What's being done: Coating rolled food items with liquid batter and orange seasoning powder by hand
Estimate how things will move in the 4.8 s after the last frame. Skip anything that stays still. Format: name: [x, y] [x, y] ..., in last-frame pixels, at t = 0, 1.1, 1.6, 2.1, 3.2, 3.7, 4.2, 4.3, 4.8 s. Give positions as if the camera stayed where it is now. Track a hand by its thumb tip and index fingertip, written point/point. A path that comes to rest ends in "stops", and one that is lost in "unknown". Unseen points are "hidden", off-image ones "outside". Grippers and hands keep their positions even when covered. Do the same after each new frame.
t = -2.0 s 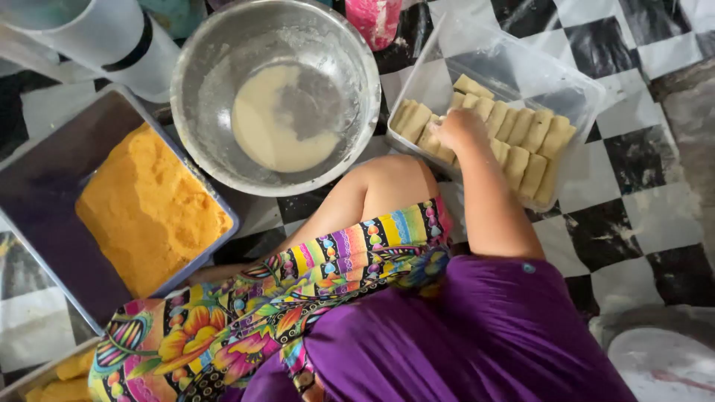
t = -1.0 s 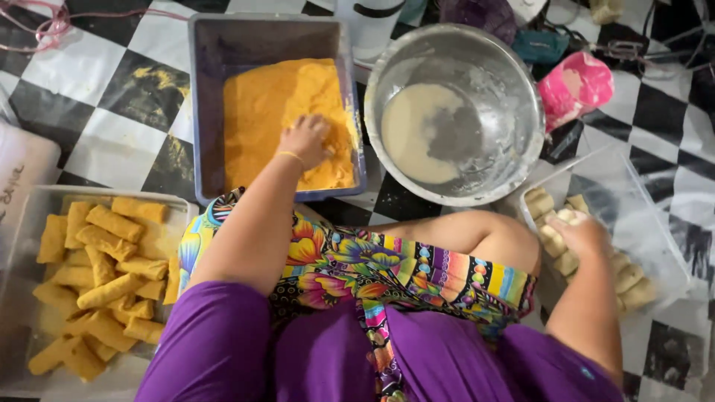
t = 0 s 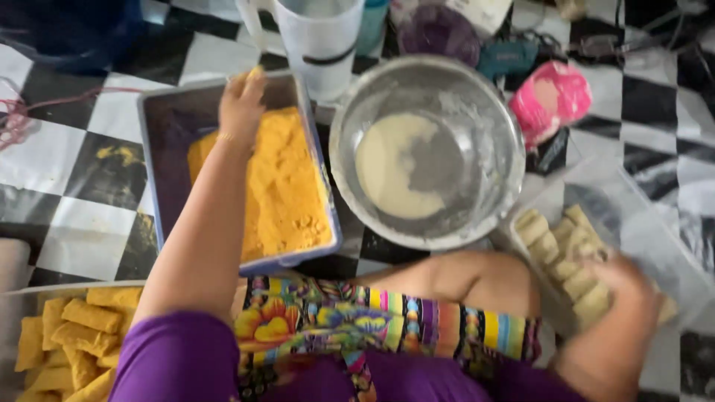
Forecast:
clear plastic pitcher: [320, 42] [338, 45] [336, 50] [335, 56] hidden [282, 56] stops
left hand: [256, 78]/[261, 80] [338, 59]/[319, 17] [340, 69]/[331, 33] [336, 68]/[330, 32] unknown
right hand: [577, 262]/[595, 266] [566, 251]/[583, 253] [564, 251]/[587, 247] [563, 249]/[584, 255] [380, 187]/[378, 154] [388, 201]/[377, 177] [414, 183]/[417, 180] [419, 188]/[425, 187] [403, 197]/[420, 185]

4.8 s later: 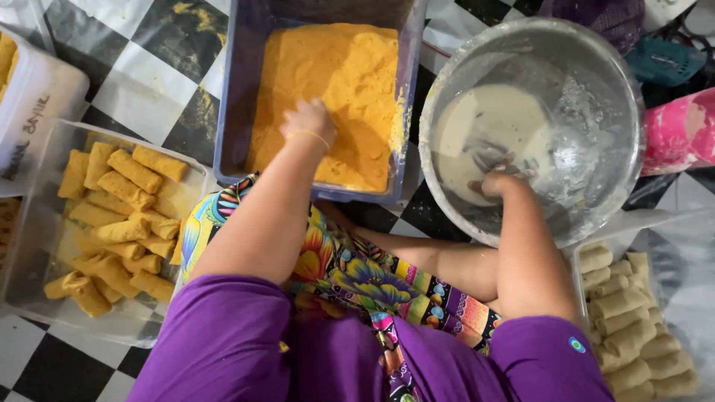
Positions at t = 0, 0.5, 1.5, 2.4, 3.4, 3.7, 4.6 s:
left hand: [328, 125]/[321, 117] [333, 161]/[326, 152] [351, 163]/[341, 158] [353, 118]/[361, 105] [343, 144]/[336, 134] [354, 149]/[349, 139] [363, 146]/[354, 136]
right hand: [484, 182]/[503, 178] [481, 177]/[494, 171] [478, 156]/[494, 147] [481, 134]/[504, 109] [619, 267]/[627, 296] [619, 260]/[628, 280] [614, 272]/[637, 269]

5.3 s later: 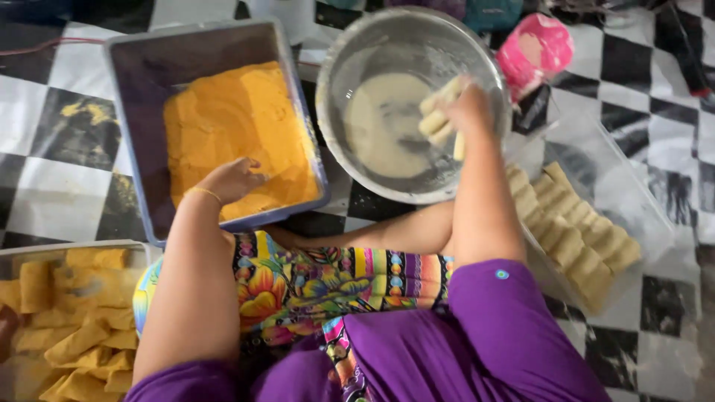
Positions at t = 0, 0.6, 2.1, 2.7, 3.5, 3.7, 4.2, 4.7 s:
spring roll 1: [439, 117] [378, 119] [262, 179] [249, 165] [216, 122] stops
spring roll 2: [436, 121] [411, 116] [411, 116] [397, 118] [383, 110] [378, 112] [303, 156] [263, 165]
spring roll 3: [440, 103] [420, 111] [420, 111] [420, 111] [420, 111] [420, 111] [420, 111] [421, 105]
spring roll 4: [451, 92] [424, 109] stops
spring roll 5: [459, 143] [437, 132] stops
left hand: [262, 182]/[257, 167] [259, 185]/[252, 166] [258, 158]/[253, 160] [254, 169]/[260, 159] [265, 173]/[223, 161] [268, 189]/[239, 175] [268, 196]/[254, 192] [275, 183]/[261, 162]
right hand: [435, 104]/[462, 91] [387, 131]/[395, 119] [304, 157]/[293, 156] [398, 126]/[403, 109] [400, 81]/[364, 92] [395, 77]/[365, 88] [310, 174]/[305, 149] [407, 109]/[414, 97]

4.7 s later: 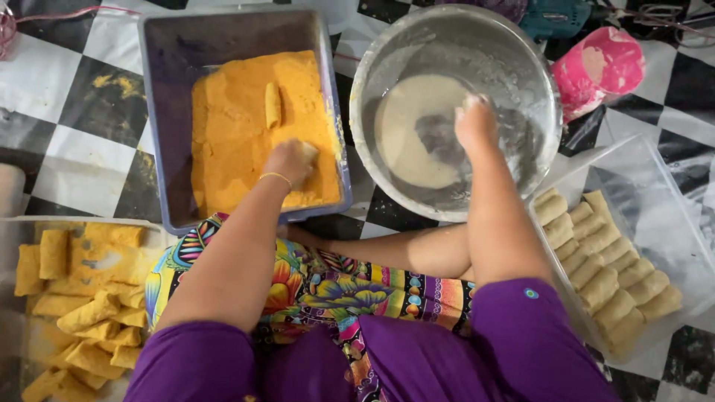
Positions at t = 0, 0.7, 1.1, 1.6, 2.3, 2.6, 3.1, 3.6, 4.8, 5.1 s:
spring roll 2: [305, 153] [311, 164] [291, 89] [293, 77] stops
spring roll 3: [469, 109] [436, 130] [440, 121] [323, 176] [301, 162] [302, 176] [307, 87] stops
spring roll 4: [477, 116] [477, 116] [477, 116] [477, 116] [460, 113] [440, 118] [454, 103] [315, 164] [311, 122] [292, 117]
spring roll 5: [484, 140] [484, 140] [484, 140] [484, 140] [484, 140] [484, 140] [484, 140] [484, 140] [452, 109] [381, 126]
left hand: [312, 172]/[301, 149] [321, 171]/[306, 159] [303, 135]/[287, 132] [304, 149]/[306, 164] [302, 136]/[298, 143] [317, 188]/[307, 172] [323, 174]/[302, 154] [313, 154]/[313, 164] [312, 148]/[297, 136] [299, 165]/[279, 164]
right hand: [454, 112]/[462, 100] [437, 136]/[443, 124] [429, 104]/[434, 106] [338, 158]/[335, 152] [458, 114]/[469, 101] [436, 128]/[453, 116] [441, 96]/[455, 80] [376, 124]/[363, 112] [440, 103]/[446, 89] [384, 141]/[381, 87]

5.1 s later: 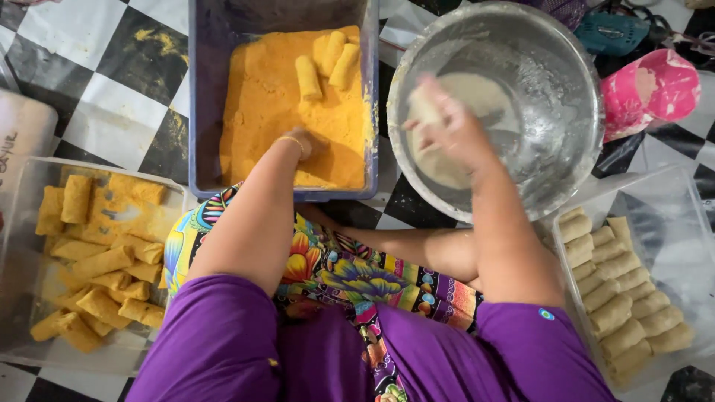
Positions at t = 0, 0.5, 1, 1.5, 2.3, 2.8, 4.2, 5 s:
spring roll 4: [327, 93] [290, 77] stops
spring roll 5: [425, 112] [348, 146] [323, 149] [340, 136] [336, 154] [313, 69] stops
bunch of pale spring rolls: hidden hidden hidden hidden [620, 240] [623, 229] [520, 140] [520, 140]
left hand: [326, 145]/[305, 143] [345, 149]/[342, 151] [306, 130]/[281, 142] [335, 122]/[337, 128] [344, 149]/[337, 150] [288, 112]/[279, 107] [322, 127]/[312, 120] [321, 133]/[314, 125]
right hand: [422, 129]/[428, 74] [416, 105]/[414, 96] [641, 214]/[652, 221] [611, 242]/[625, 248] [603, 236]/[632, 244] [604, 236]/[629, 228] [454, 134]/[456, 127] [453, 137]/[454, 130]

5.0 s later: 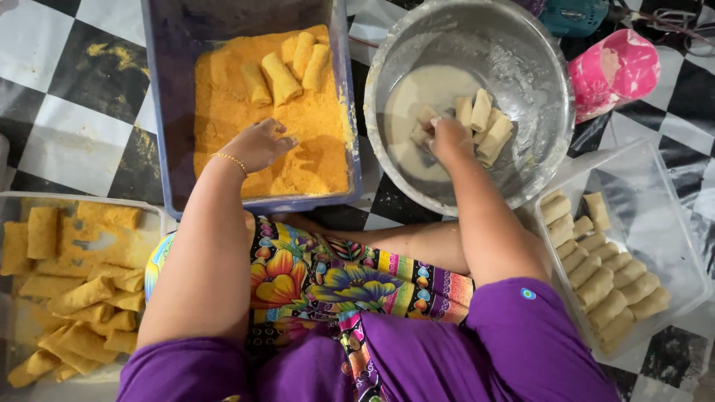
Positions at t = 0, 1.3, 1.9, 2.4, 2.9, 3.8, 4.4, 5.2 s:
spring roll 6: [425, 127] [326, 154] [307, 151] [306, 131] [303, 96] stops
spring roll 7: hidden [434, 123] [426, 119] [454, 89] [322, 161] [302, 171] [249, 102] [249, 102]
spring roll 8: [464, 113] [464, 113] [464, 113] [464, 113] [464, 113] [439, 124] [406, 95] [312, 156]
spring roll 9: [481, 109] [481, 109] [481, 109] [481, 109] [481, 109] [481, 109] [481, 109] [460, 110]
left hand: [291, 147]/[284, 138] [299, 124]/[295, 147] [293, 132]/[284, 134] [321, 153]/[304, 130] [316, 134]/[304, 139] [317, 181]/[309, 156] [299, 176]/[283, 174] [302, 148]/[296, 147]
right hand: [429, 138]/[430, 130] [349, 127]/[345, 120] [430, 126]/[437, 115] [434, 91]/[455, 72] [364, 124]/[355, 118] [443, 132]/[451, 121] [401, 122]/[408, 73] [453, 121]/[477, 104]

